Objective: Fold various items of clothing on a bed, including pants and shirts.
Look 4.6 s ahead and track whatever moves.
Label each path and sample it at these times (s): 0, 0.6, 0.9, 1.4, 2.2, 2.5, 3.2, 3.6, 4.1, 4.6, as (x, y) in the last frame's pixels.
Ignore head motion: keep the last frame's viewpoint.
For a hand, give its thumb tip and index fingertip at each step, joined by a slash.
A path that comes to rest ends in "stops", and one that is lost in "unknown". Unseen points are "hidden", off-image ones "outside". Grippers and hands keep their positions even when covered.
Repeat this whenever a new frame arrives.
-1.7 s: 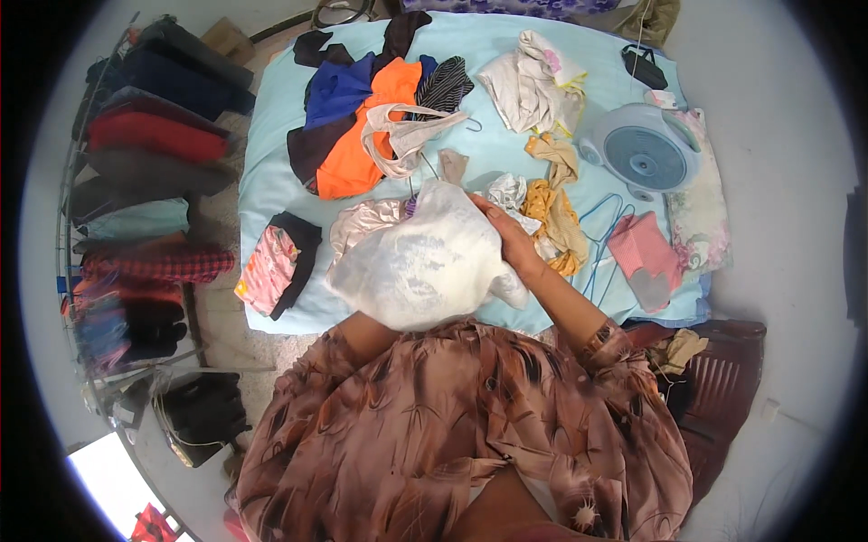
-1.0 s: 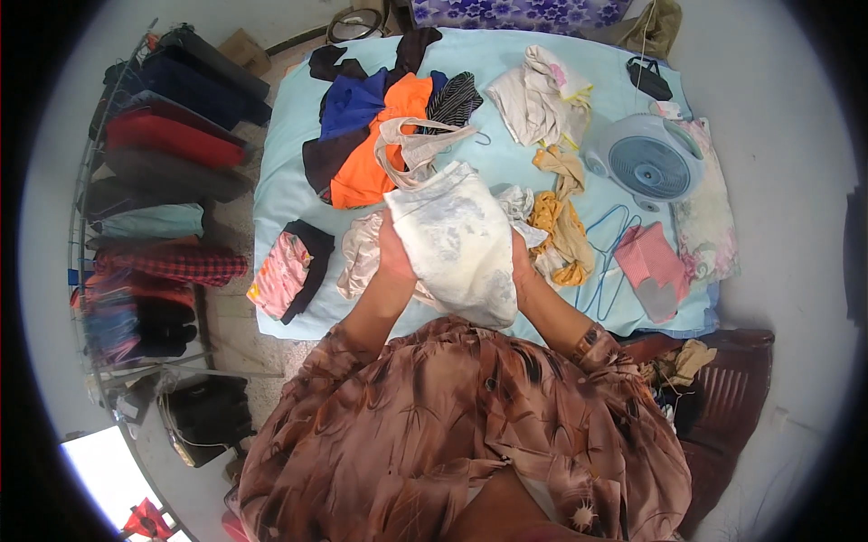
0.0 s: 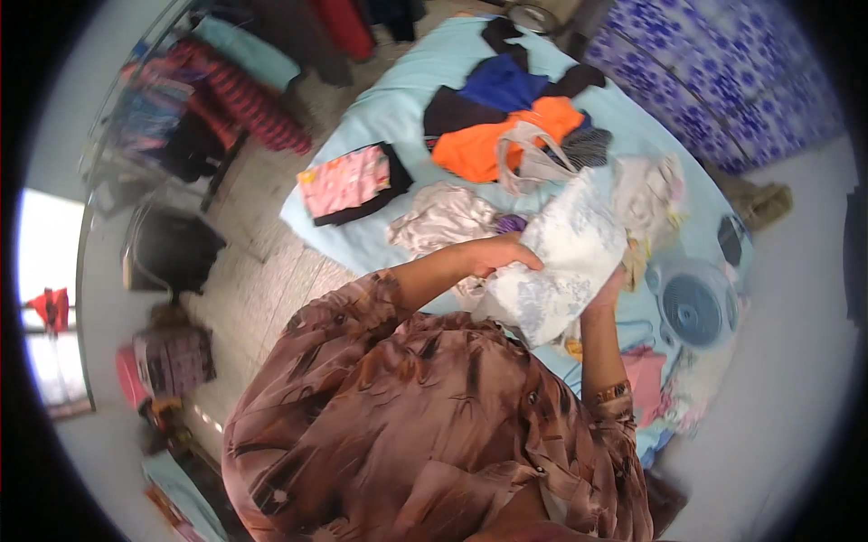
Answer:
white pants with blue-grey print: (559, 260) (285, 156) (310, 180) (368, 177) stops
cream pants with pink flowers: hidden (490, 281) (490, 281) (490, 281) (491, 257) (498, 125) (492, 192) stops
white shirt with blue-grey print: (553, 299) (553, 299) (553, 299) (553, 299) (572, 269) (563, 276) (609, 310) (595, 305) (667, 208) (665, 190)
pale yellow-cream garment: hidden hidden hidden hidden (607, 277) (607, 277) (517, 273) (518, 275) (668, 170) (630, 144)
pale pink satin shirt: (441, 221) (441, 221) (441, 221) (441, 221) (454, 216) (515, 192) (497, 234) stops
purple striped garment: (510, 225) (510, 225) (510, 225) (510, 225) (486, 213) (470, 214) (446, 215) stops
taupe garment on a dark hanger: (547, 215) (547, 215) (547, 215) (547, 215) (541, 228) (461, 83) (451, 142) stops
left hand: (542, 260)/(551, 255) (332, 167)/(338, 159) (342, 187)/(355, 181) (450, 265)/(451, 254) (452, 241)/(463, 224) (469, 126)/(475, 107) (481, 266)/(494, 254) (506, 247)/(506, 245) (574, 22)/(594, 23) (549, 14)/(562, 17)
right hand: (608, 249)/(593, 228) (557, 237)/(549, 226) (538, 257)/(536, 248) (517, 289)/(519, 282) (550, 297)/(567, 287) (540, 306)/(550, 299) (646, 354)/(647, 348) (608, 324)/(604, 321) (713, 216)/(708, 201) (675, 209)/(675, 202)

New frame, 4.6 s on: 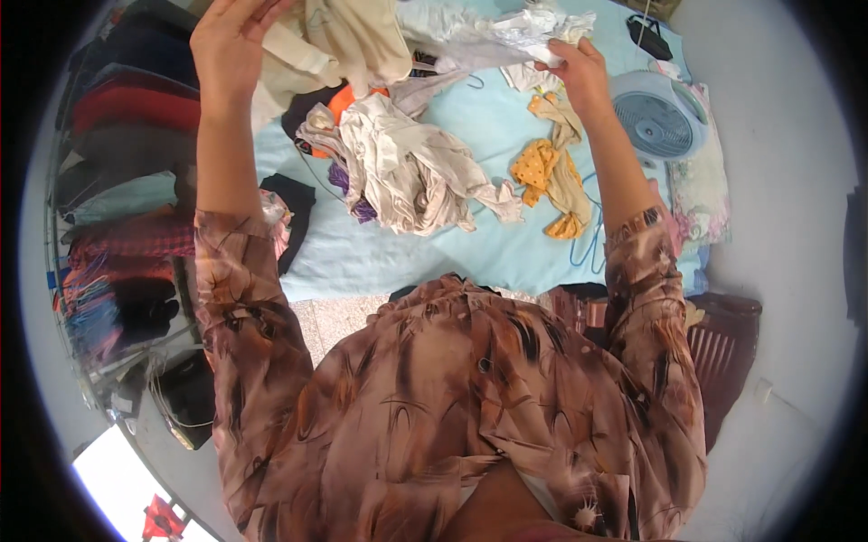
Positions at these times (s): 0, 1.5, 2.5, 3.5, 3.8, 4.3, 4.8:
cream pants with pink flowers: (400, 160) (482, 111) (652, 127) (476, 50) (458, 38) (377, 69) (543, 188)
white shirt with blue-grey print: (502, 37) (504, 257) stops
pale yellow-cream garment: (339, 47) (330, 144) stops
left hand: outside (424, 73)/(436, 56) (366, 135)/(372, 127) (311, 7)/outside (301, 6)/(314, 10) outside (607, 248)/(623, 149)
right hand: (554, 45)/(550, 37) (468, 155)/(467, 132) (786, 75)/(768, 29) (636, 51)/(630, 34) (612, 25)/(596, 3) (452, 129)/(424, 116) (499, 66)/(481, 48)

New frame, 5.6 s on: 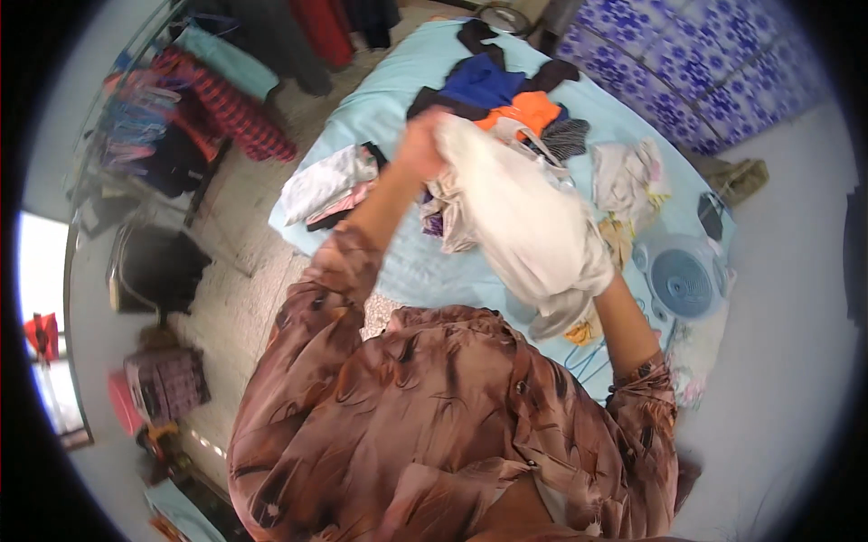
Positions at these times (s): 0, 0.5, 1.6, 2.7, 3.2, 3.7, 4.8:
cream pants with pink flowers: (526, 224) (547, 151) (617, 139) (598, 251) (628, 208) (598, 232) (673, 145)
left hand: (457, 119)/(477, 124) (549, 52)/(565, 58) outside (577, 140)/(591, 140) (602, 91)/(620, 92) (582, 177)/(555, 173) outside
right hand: (560, 242)/(548, 228) (674, 195)/(673, 173) (754, 179)/(749, 180) (687, 292)/(681, 280) (704, 255)/(704, 240) (700, 249)/(688, 238) (799, 206)/(795, 198)

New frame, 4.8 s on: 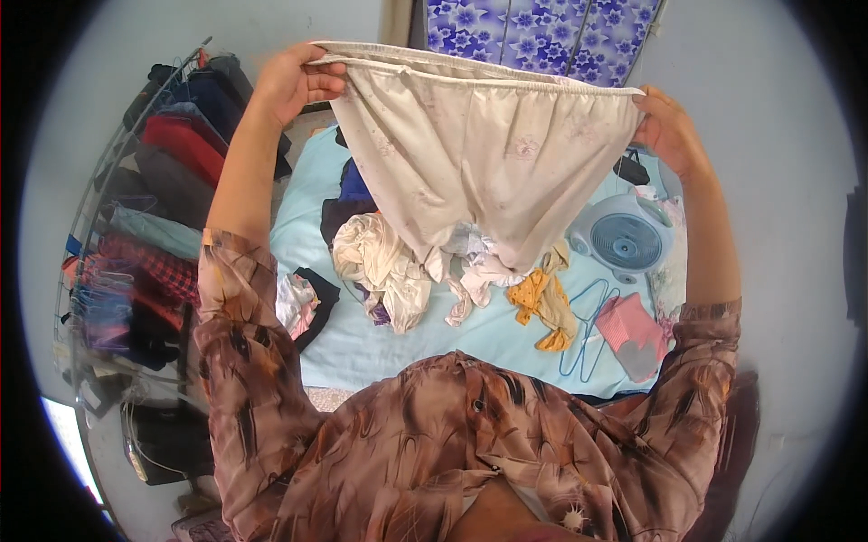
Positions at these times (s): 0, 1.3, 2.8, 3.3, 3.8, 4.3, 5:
cream pants with pink flowers: (481, 149) (477, 164) (520, 229) (527, 215) (449, 295) (481, 205) (486, 272)
left hand: (318, 49)/(336, 51) (424, 228)/(436, 227) (411, 283)/(419, 274) (383, 241)/(400, 231) (375, 260)/(379, 250) (388, 147)/(370, 132) (378, 260)/(383, 231)
right hand: (643, 98)/(635, 95) (556, 73)/(535, 48) (657, 135)/(642, 117) (665, 158)/(647, 147) (516, 260)/(505, 241) (581, 186)/(574, 167) (595, 271)/(589, 266)

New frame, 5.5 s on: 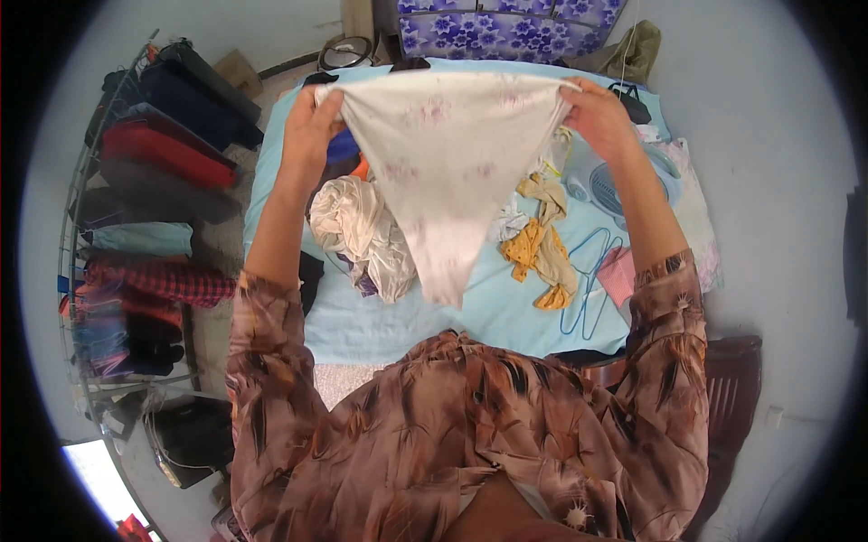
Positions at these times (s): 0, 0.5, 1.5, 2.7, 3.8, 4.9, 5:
cream pants with pink flowers: (445, 156) (437, 157) (445, 274) (461, 299) (457, 308) (439, 318) (439, 318)
white shirt with blue-grey print: (507, 221) (507, 221) (507, 221) (507, 221) (507, 221) (521, 127) (517, 130)
left hand: (331, 96)/(336, 97) (351, 211)/(346, 197) (409, 285)/(396, 276) (437, 300)/(446, 295) (445, 339)/(454, 315) (441, 205)/(417, 173) (447, 189)/(423, 146)
right hand: (561, 90)/(553, 86) (553, 174)/(547, 161) (494, 256)/(496, 250) (496, 286)/(486, 289) (478, 316)/(471, 305) (593, 44)/(574, 30) (605, 44)/(585, 29)

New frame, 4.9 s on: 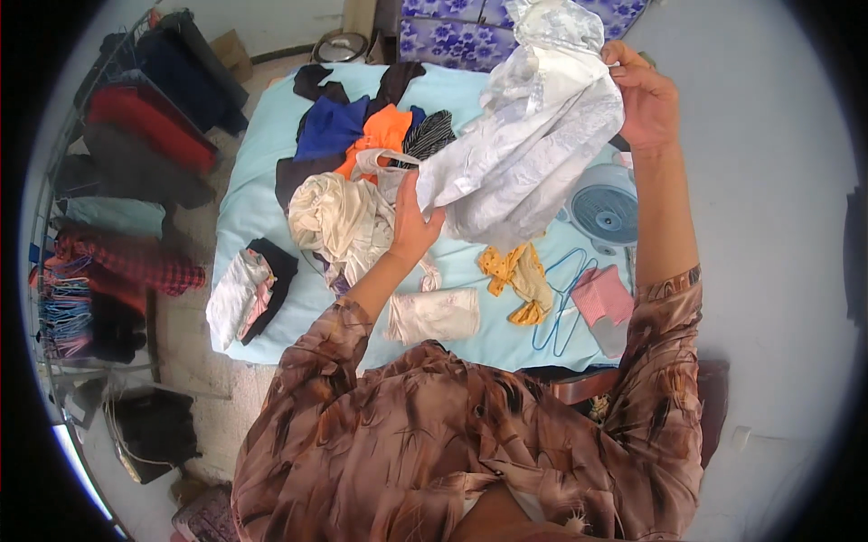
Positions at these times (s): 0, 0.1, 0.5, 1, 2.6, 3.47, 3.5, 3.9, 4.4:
white shirt with blue-grey print: (536, 142) (537, 142) (543, 203) (510, 225) (531, 233) (589, 202) (592, 202) (605, 199) (582, 199)
left hand: (435, 210)/(415, 175) (449, 195)/(429, 149) (540, 171)/(542, 139) (446, 176)/(462, 156) (587, 114)/(597, 100) (438, 278)/(432, 266) (439, 280)/(433, 266) (418, 235)/(416, 226) (353, 182)/(358, 164)
right hand: (620, 76)/(606, 60) (635, 78)/(621, 62) (647, 130)/(637, 114) (674, 154)/(667, 138) (635, 194)/(631, 154) (746, 77)/(722, 51) (750, 74)/(728, 47) (805, 99)/(790, 77) (786, 106)/(773, 93)

